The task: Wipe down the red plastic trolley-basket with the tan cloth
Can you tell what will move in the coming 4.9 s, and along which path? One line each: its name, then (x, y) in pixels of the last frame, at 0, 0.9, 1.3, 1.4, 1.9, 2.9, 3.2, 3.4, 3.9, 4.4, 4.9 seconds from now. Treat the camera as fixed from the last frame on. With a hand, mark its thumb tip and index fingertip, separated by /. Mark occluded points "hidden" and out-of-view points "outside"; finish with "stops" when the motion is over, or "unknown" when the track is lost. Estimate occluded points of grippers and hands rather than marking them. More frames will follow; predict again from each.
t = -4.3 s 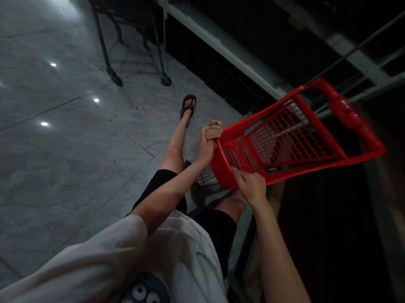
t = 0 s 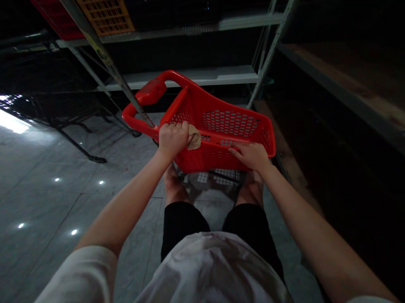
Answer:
tan cloth: (193, 138) (230, 146) (207, 137) (230, 143) (230, 147) (228, 155) (264, 149) (226, 155) (277, 151) (251, 157) (228, 162)
left hand: (195, 135)/(187, 133) (188, 140)/(179, 137) (193, 139)/(184, 138) (193, 140)/(183, 139) (204, 139)/(191, 139) (203, 139)/(192, 139) (206, 144)/(196, 144) (207, 145)/(197, 146) (208, 146)/(197, 147) (208, 147)/(198, 146) (211, 143)/(201, 143)
right hand: (228, 149)/(230, 146) (233, 153)/(234, 144) (218, 146)/(214, 139) (241, 151)/(237, 144) unknown

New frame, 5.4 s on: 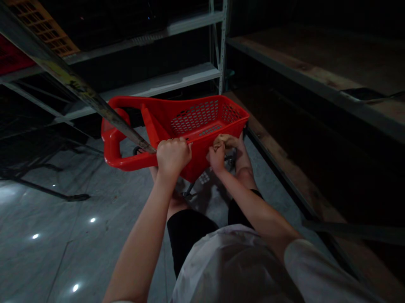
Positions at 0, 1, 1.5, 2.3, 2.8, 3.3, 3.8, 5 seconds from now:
red plastic trolley-basket: (180, 133) (183, 133) (182, 134) (185, 134) (188, 137) (189, 140) (185, 137) (182, 126)
tan cloth: (221, 142) (221, 152) hidden hidden (155, 148) (178, 140) (184, 172) (202, 152)
left hand: (189, 143)/(181, 146) (187, 144)/(178, 147) (187, 146)/(179, 148) (190, 146)/(188, 145) (128, 152)/(134, 159) (133, 151)/(140, 163) (137, 150)/(144, 163) (176, 142)/(179, 144)
right hand: (212, 146)/(214, 143) (213, 151)/(218, 152) unknown

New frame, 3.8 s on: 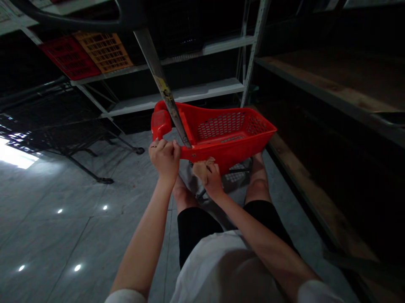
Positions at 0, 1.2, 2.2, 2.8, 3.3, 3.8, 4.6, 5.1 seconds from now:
red plastic trolley-basket: (212, 136) (212, 127) (198, 127) (206, 134) (209, 138) (207, 129) (214, 126) (225, 127)
tan cloth: (202, 169) (222, 154) (224, 139) (191, 133) (185, 139) (222, 125) (218, 140) (203, 142)
left hand: (174, 141)/(176, 153) (205, 139)/(206, 141) (227, 138)/(225, 135) (186, 129)/(188, 127) (178, 132)/(180, 129) (226, 134)/(230, 127) (208, 128)/(205, 134) (196, 134)/(199, 140)
right hand: (200, 171)/(196, 169) (214, 159)/(212, 151) (223, 128)/(217, 137) (221, 128)/(222, 135) (228, 122)/(228, 129) (229, 124)/(228, 127) (225, 120)/(224, 124) (247, 120)/(239, 123)

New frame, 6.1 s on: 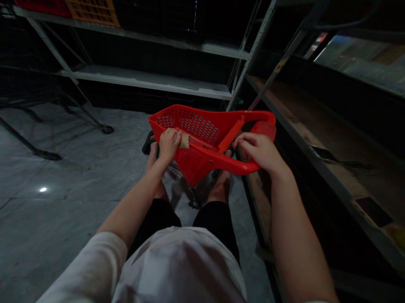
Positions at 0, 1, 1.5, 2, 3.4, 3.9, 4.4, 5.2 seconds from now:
red plastic trolley-basket: (206, 141) (193, 131) (183, 130) (180, 131) (203, 129) (210, 141) (218, 136) (205, 149)
tan cloth: (183, 140) (174, 147) hidden hidden (196, 134) (232, 165) (247, 136) (231, 128)
left hand: (186, 130)/(183, 138) (172, 145)/(171, 145) unknown
right hand: (240, 143)/(233, 146) (192, 137)/(199, 147) (188, 137)/(203, 152) (188, 139)/(204, 153) (214, 135)/(214, 150) (254, 130)/(248, 146) (257, 128)/(258, 146) (251, 142)/(254, 156)

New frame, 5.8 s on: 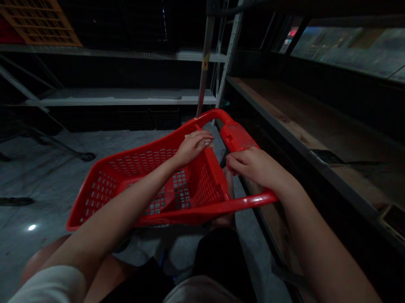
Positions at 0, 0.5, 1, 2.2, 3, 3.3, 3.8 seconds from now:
red plastic trolley-basket: (174, 181) (165, 197) (163, 217) (156, 205) (153, 213) (148, 210) (151, 213)
tan cloth: (204, 141) (215, 186) (208, 154) (187, 154) (190, 163) (221, 197) (209, 188)
left hand: (210, 145)/(215, 142) (237, 215)/(245, 210) (198, 150)/(207, 147) (190, 162)/(190, 156) (187, 167)/(188, 160) (225, 208)/(223, 198) (205, 195)/(206, 189)
right hand: (226, 160)/(233, 174) (235, 160)/(245, 180) (238, 162)/(248, 179) (181, 141)/(182, 137) (179, 143)/(176, 143) (178, 142)/(175, 144) (186, 135)/(184, 141)

